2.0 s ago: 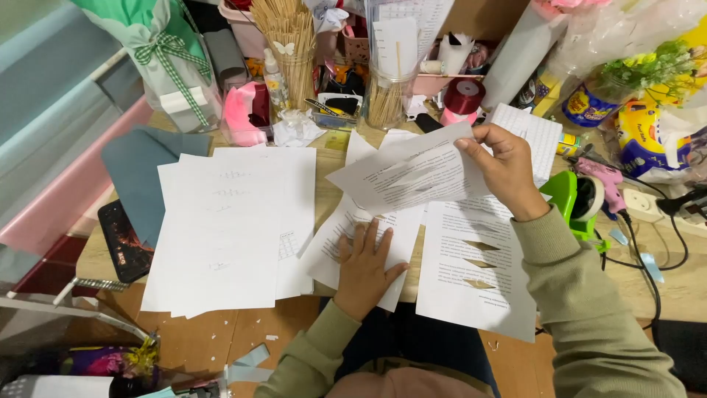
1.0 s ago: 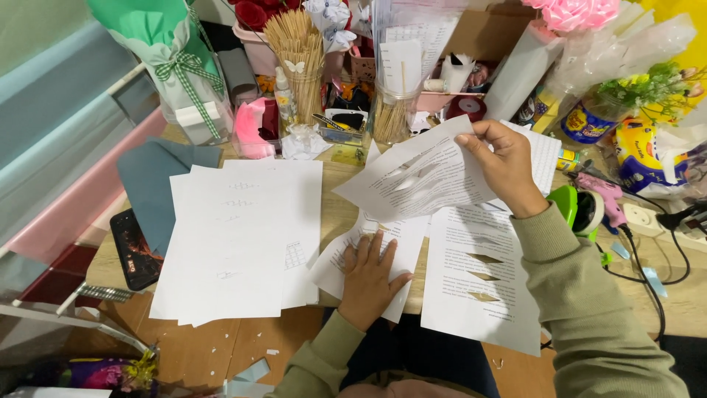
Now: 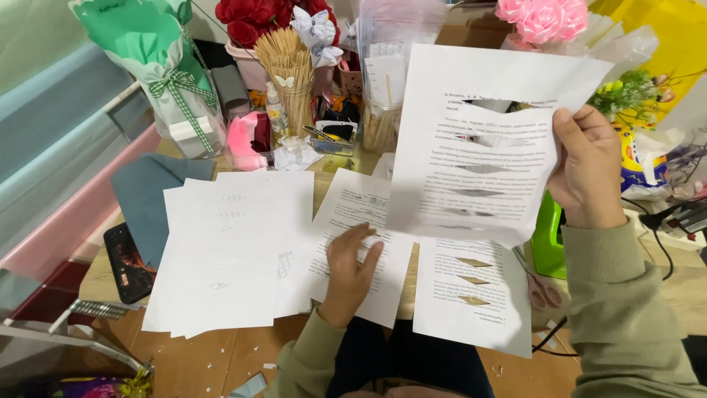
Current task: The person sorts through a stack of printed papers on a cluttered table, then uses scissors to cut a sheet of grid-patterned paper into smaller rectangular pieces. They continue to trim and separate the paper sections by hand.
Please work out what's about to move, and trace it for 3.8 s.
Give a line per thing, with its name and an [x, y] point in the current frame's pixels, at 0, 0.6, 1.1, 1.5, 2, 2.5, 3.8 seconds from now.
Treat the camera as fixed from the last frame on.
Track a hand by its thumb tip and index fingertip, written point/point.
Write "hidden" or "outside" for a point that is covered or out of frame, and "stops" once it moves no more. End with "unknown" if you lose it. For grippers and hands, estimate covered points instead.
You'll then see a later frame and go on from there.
printed sheet with diamond cut-outs: [482, 149] [460, 213] [463, 218] [464, 227] [444, 280] [334, 284] [338, 180]
white sheet with narrow slits: [224, 252] [224, 252] [224, 252] [224, 252] [224, 252] [224, 252] [207, 231]
left hand: [380, 247]/[376, 233] [393, 233]/[384, 218] [389, 233]/[392, 226] [391, 246]/[376, 238] [291, 252]/[352, 219] [283, 289]/[287, 245] [184, 296]/[197, 290]
right hand: [559, 113]/[561, 117] [524, 175]/[521, 178] [522, 185]/[520, 186] [525, 200]/[527, 196] [538, 318]/[525, 293] [394, 325]/[379, 331] [379, 214]/[385, 222]

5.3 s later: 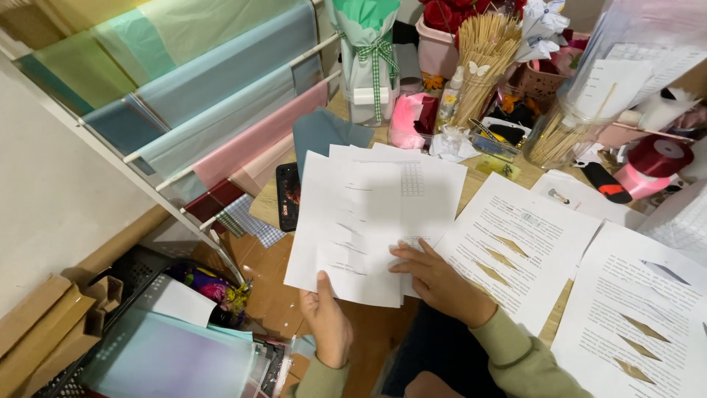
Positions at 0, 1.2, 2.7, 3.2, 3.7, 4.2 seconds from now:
printed sheet with diamond cut-outs: [348, 230] [361, 206] stops
printed sheet with diamond cut-outs: [510, 252] [537, 252] [530, 253] [530, 253] hidden hidden
printed sheet with diamond cut-outs: [646, 321] [667, 315] outside [619, 256] [499, 256] [499, 266]
left hand: [320, 274]/[312, 257] [532, 371]/[550, 329] [621, 304]/[601, 235] [536, 289]/[552, 306] [488, 309]/[492, 328] [482, 305]/[478, 323]
right hand: [416, 275]/[392, 272] [657, 386]/[652, 364] outside outside [521, 186]/[525, 181] [527, 199]/[537, 196]

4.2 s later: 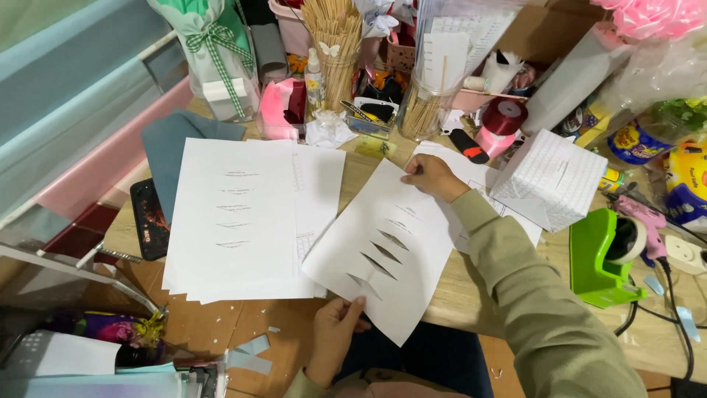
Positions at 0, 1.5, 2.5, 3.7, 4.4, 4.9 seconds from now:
printed sheet with diamond cut-outs: [387, 249] [445, 264] [531, 275] [578, 319] [443, 259] [447, 267]
left hand: [363, 298]/[362, 315] [419, 199]/[417, 184] [398, 258]/[391, 218] [505, 318]/[513, 304] [399, 249]/[389, 226] [400, 269]/[409, 259]
right hand: [401, 179]/[409, 175] [500, 333]/[502, 308] [664, 321]/[671, 314] [636, 312]/[647, 301] [477, 234]/[482, 224] [486, 239]/[486, 219]

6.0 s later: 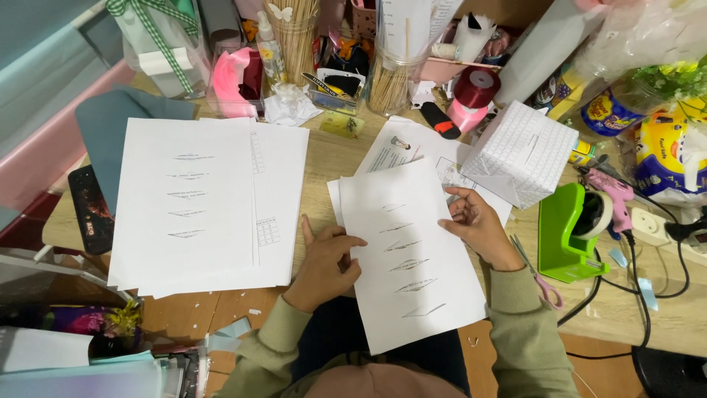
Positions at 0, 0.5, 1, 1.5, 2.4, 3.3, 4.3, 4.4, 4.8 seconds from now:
printed sheet with diamond cut-outs: [411, 254] [408, 252] [408, 249] [406, 252] [414, 253] [211, 203] [280, 183] [345, 191] [437, 200]
left hand: [357, 263]/[364, 249] [358, 247]/[359, 243] [352, 243]/[357, 237] [353, 242]/[354, 235] [365, 246]/[349, 216] [176, 181]/[126, 157] [188, 183]/[192, 167] [251, 187]/[254, 174] [362, 222]/[345, 181]
right hand: [441, 227]/[448, 191] [441, 218]/[446, 190] [444, 215]/[450, 189] [439, 212]/[451, 190] [462, 226]/[468, 218] [433, 235]/[429, 227] [366, 214]/[382, 151] [393, 200]/[406, 151] [448, 226]/[462, 212]

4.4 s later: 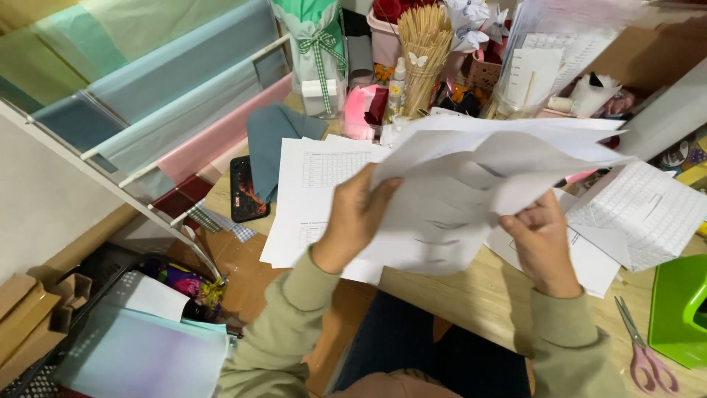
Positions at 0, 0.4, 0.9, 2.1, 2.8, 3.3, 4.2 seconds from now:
printed sheet with diamond cut-outs: [464, 199] [549, 223] [554, 230] [524, 246] [522, 248] [509, 239] hidden
sheet printed with two tables: [315, 199] [315, 199] [315, 199] [322, 180] [328, 163] [327, 185] [333, 180]
left hand: [399, 177]/[403, 167] [478, 226]/[463, 192] [450, 233]/[436, 189] [348, 257]/[343, 238] [293, 224]/[296, 214] [320, 243]/[316, 224] [342, 240]/[342, 241]
right hand: [500, 220]/[520, 179] [554, 254]/[570, 244] [579, 245]/[588, 254] [540, 264]/[575, 303] [538, 266]/[572, 303] [529, 252]/[527, 245] [363, 185]/[373, 171]

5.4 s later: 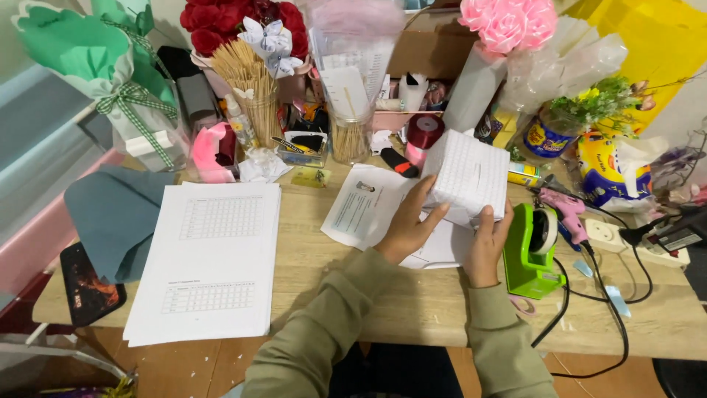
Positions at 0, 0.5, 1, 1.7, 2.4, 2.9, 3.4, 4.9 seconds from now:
box wrapped in grid-patterned paper: [466, 177] [363, 249] [353, 252] [353, 252] [360, 249] [363, 246] [366, 246] [371, 247]
pink-handled scissors: [517, 301] [517, 301] [505, 291] [507, 293] [442, 293] [443, 286] [437, 285] [415, 279]
left hand: [449, 203]/[436, 173] [345, 307]/[325, 264] [344, 309]/[332, 300] [348, 305]/[344, 296] [353, 294]/[357, 294] [361, 289]/[363, 290] [360, 290]/[364, 293] [370, 293]/[370, 300]
right hand: [491, 207]/[505, 195] [391, 287]/[406, 253] [494, 301]/[494, 297] [505, 322]/[519, 307] [445, 319]/[460, 303] [450, 306]/[464, 297] [447, 299]/[460, 295] [421, 301]/[436, 296]

